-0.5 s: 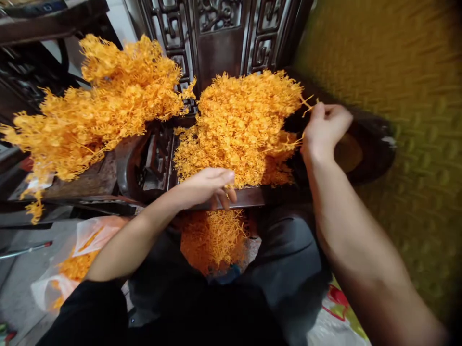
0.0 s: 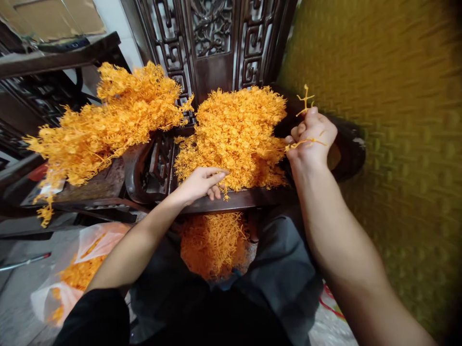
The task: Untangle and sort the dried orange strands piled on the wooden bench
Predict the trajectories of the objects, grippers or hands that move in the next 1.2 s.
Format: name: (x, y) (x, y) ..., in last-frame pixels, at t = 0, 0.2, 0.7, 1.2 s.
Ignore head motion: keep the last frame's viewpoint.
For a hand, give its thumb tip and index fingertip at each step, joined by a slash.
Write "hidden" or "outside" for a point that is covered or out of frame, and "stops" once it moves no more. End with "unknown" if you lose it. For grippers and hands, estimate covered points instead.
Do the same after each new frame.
bare orange branched stem: (305, 120) (330, 124) (353, 135) hidden
left hand: (225, 177)/(230, 175) (200, 169)/(202, 167) (191, 153)/(184, 133) unknown
right hand: (317, 102)/(305, 114) (361, 92)/(344, 110) (393, 114)/(369, 129) (202, 230)/(205, 233)

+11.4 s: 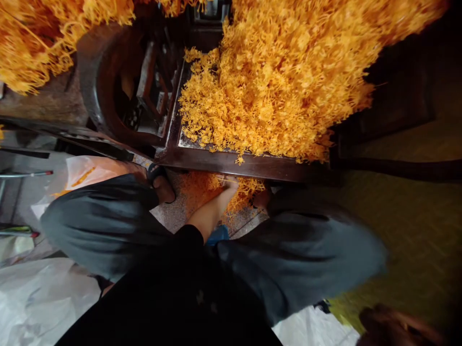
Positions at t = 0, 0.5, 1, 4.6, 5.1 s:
heap of bare orange stems: hidden (224, 187) (220, 196) (226, 191) (226, 191)

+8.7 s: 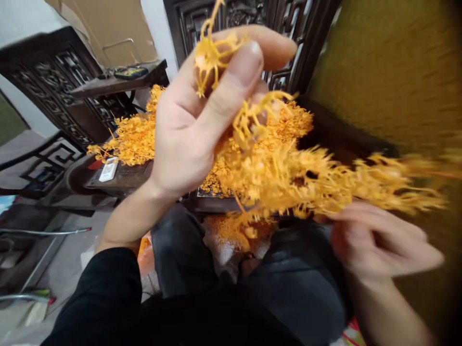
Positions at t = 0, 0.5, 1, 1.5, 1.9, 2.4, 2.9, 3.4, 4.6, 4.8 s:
tangled bunch of orange sprigs: (296, 173) (231, 211) (278, 343) (235, 276) (233, 270) (240, 266) (233, 259) (225, 254) (233, 259) (233, 266)

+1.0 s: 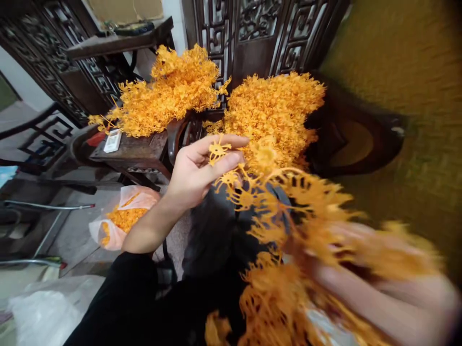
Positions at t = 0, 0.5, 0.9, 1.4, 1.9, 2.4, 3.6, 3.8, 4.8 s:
tangled bunch of orange sprigs: (296, 240) (241, 229) (239, 225) (245, 222) (239, 216) (232, 212) (238, 217) (238, 223) (240, 219)
left hand: (240, 150)/(241, 141) (249, 183)/(242, 184) (238, 180)/(234, 183) (242, 180)/(237, 175) (241, 180)/(239, 179) (237, 182)/(231, 182) (249, 194)/(246, 200) (247, 199)/(247, 204) (244, 191)/(242, 196)
right hand: (286, 246)/(282, 243) (253, 201)/(255, 178) (279, 152)/(274, 154) (240, 188)/(242, 181) (240, 186)/(238, 176) (270, 169)/(268, 173) (257, 170)/(262, 181) (286, 160)/(284, 165) (244, 120)/(236, 115)

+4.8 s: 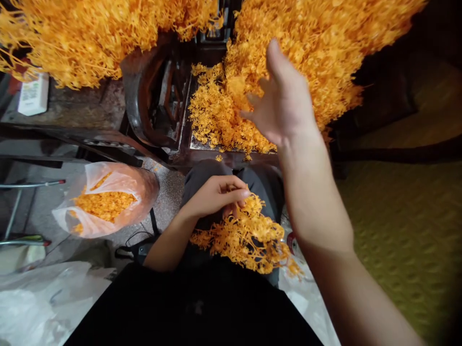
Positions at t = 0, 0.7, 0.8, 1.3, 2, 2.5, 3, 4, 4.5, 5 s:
tangled bunch of orange sprigs: (244, 237) (243, 233) (248, 231) (247, 228) (246, 225) (246, 227) (246, 229) (241, 224) (235, 227) (241, 225)
left hand: (252, 195)/(247, 199) (247, 186)/(246, 189) (242, 185)/(244, 190) (241, 179)/(237, 184) (238, 182)/(236, 186) (239, 183)/(236, 189) (239, 184)/(237, 189) (237, 174)/(234, 180) (239, 174)/(238, 179) (235, 176)/(232, 182)
right hand: (272, 60)/(251, 51) (255, 208)/(243, 202) (275, 200)/(264, 196) (320, 182)/(293, 169) (275, 162)/(275, 173) (305, 155)/(303, 168) (311, 155)/(309, 165) unknown

